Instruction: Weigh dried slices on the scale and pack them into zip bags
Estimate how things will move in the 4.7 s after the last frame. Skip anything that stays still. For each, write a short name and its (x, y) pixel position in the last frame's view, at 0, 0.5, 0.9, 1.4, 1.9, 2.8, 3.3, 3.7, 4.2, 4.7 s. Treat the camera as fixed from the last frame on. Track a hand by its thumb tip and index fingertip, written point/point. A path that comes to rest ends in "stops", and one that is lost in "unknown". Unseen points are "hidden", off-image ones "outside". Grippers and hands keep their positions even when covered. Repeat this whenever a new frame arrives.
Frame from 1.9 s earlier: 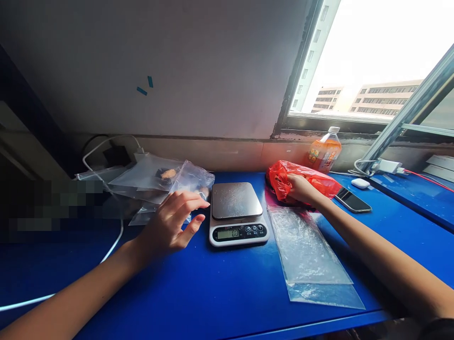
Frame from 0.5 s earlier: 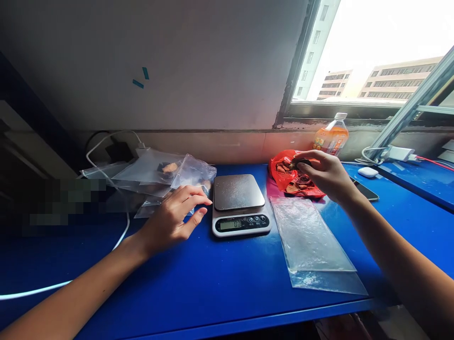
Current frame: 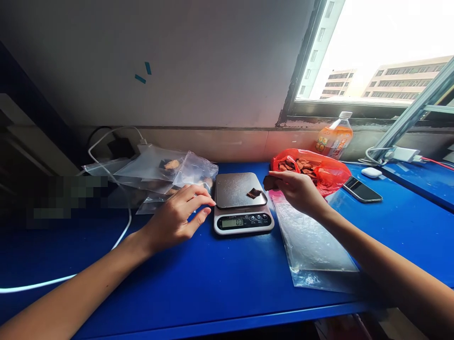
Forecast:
dark curled dried slice: (270, 182) (260, 185) (247, 198) (251, 205) (249, 205) (246, 206) (230, 191) stops
pale tan dried slice: hidden hidden hidden hidden hidden hidden hidden hidden (318, 148) (279, 178)
left hand: (205, 207)/(214, 208) (208, 210)/(216, 210) (242, 193)/(246, 193) (244, 198)/(246, 199) (248, 197)/(250, 201) (247, 199)/(248, 206) (222, 186)/(228, 187) (222, 196)/(232, 197) (206, 192)/(219, 187) (209, 196)/(218, 195)
right hand: (274, 182)/(264, 181) (266, 184)/(258, 181) (257, 198)/(251, 193) (262, 192)/(268, 213) (261, 202)/(266, 214) (261, 206)/(261, 217) (312, 172)/(315, 178) (287, 173)/(285, 168) (312, 156)/(317, 151) (275, 184)/(283, 172)

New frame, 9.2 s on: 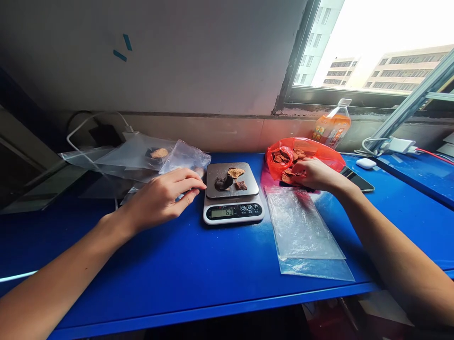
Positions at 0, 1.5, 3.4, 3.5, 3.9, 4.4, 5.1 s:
round cupped dried slice: hidden (287, 162) (245, 176) stops
right hand: (291, 177)/(298, 179) (301, 152)/(303, 153) (289, 177)/(289, 178) (285, 177)/(286, 177) (302, 155)/(301, 157) (304, 161)/(307, 168) (294, 176)/(288, 177)

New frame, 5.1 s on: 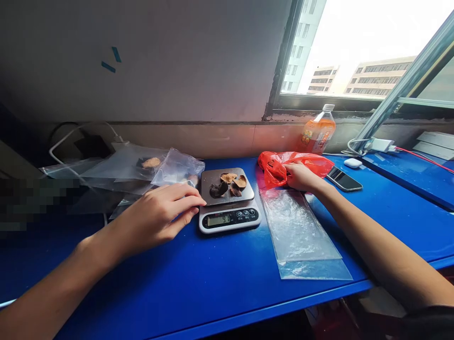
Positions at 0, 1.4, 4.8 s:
right hand: (288, 179)/(283, 180) (229, 202)/(227, 204) (303, 164)/(301, 170)

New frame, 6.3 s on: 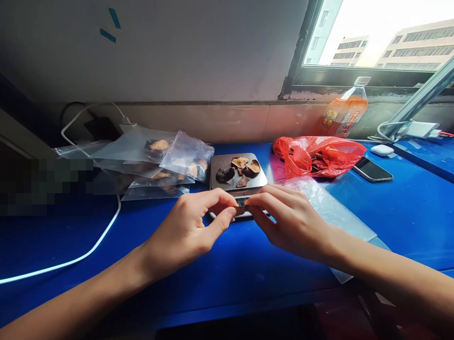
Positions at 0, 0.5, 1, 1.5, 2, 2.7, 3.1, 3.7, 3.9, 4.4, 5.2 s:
clear zip bag: (328, 213) (328, 213) (328, 213) (328, 213) (328, 213) (328, 213) (333, 223) hidden (294, 324) (267, 294) (224, 301)
tiny dried slice fragment: (240, 209) (240, 211) (237, 199) (234, 190) (232, 180) stops
left hand: (238, 211)/(238, 217) (238, 210)/(238, 217) (234, 200)/(232, 208) (238, 170)/(237, 172) (215, 181)/(217, 163) (212, 189)/(217, 181) (213, 190)/(219, 184) (235, 228)/(255, 220) (252, 269)/(249, 291) (236, 227)/(237, 240) (217, 228)/(224, 237)
right hand: (257, 206)/(254, 219) (258, 208)/(254, 221) (258, 200)/(249, 206) (311, 155)/(305, 138) (310, 157)/(304, 156) (295, 189)/(290, 186) (287, 188)/(286, 185) (280, 214)/(279, 222) (273, 262)/(282, 278) (257, 238)/(265, 245) (243, 226)/(241, 230)

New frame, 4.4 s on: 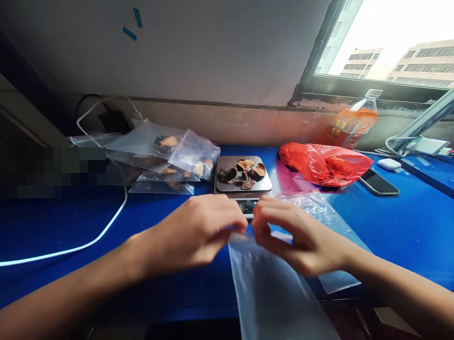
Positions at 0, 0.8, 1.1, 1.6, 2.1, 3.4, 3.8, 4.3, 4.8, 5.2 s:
clear zip bag: (277, 293) (236, 293) hidden (198, 222) hidden hidden hidden hidden hidden hidden
dark curled dried slice: (226, 175) (226, 175) (226, 175) (226, 175) (226, 175) (226, 175) (226, 175) (235, 166) hidden hidden
round cupped dried slice: (259, 170) (259, 170) (259, 170) (259, 170) (260, 173) (250, 205) (145, 242) (140, 238) (141, 244) (145, 243)
left hand: (241, 227)/(240, 241) (222, 226)/(229, 236) (209, 171)/(203, 185) (242, 237)/(252, 174) (234, 227)/(246, 166) (229, 228)/(240, 164) (212, 205)/(203, 129) (206, 200)/(201, 136) (209, 204)/(205, 141) (210, 202)/(209, 146)
right hand: (261, 239)/(268, 248) (247, 227)/(245, 231) (247, 221)/(249, 227) (244, 255)/(225, 238) (265, 168)/(263, 173) (245, 203)/(239, 204) (238, 182)/(234, 164) (240, 176)/(235, 164) (248, 173)/(240, 153) (248, 167)/(248, 167)

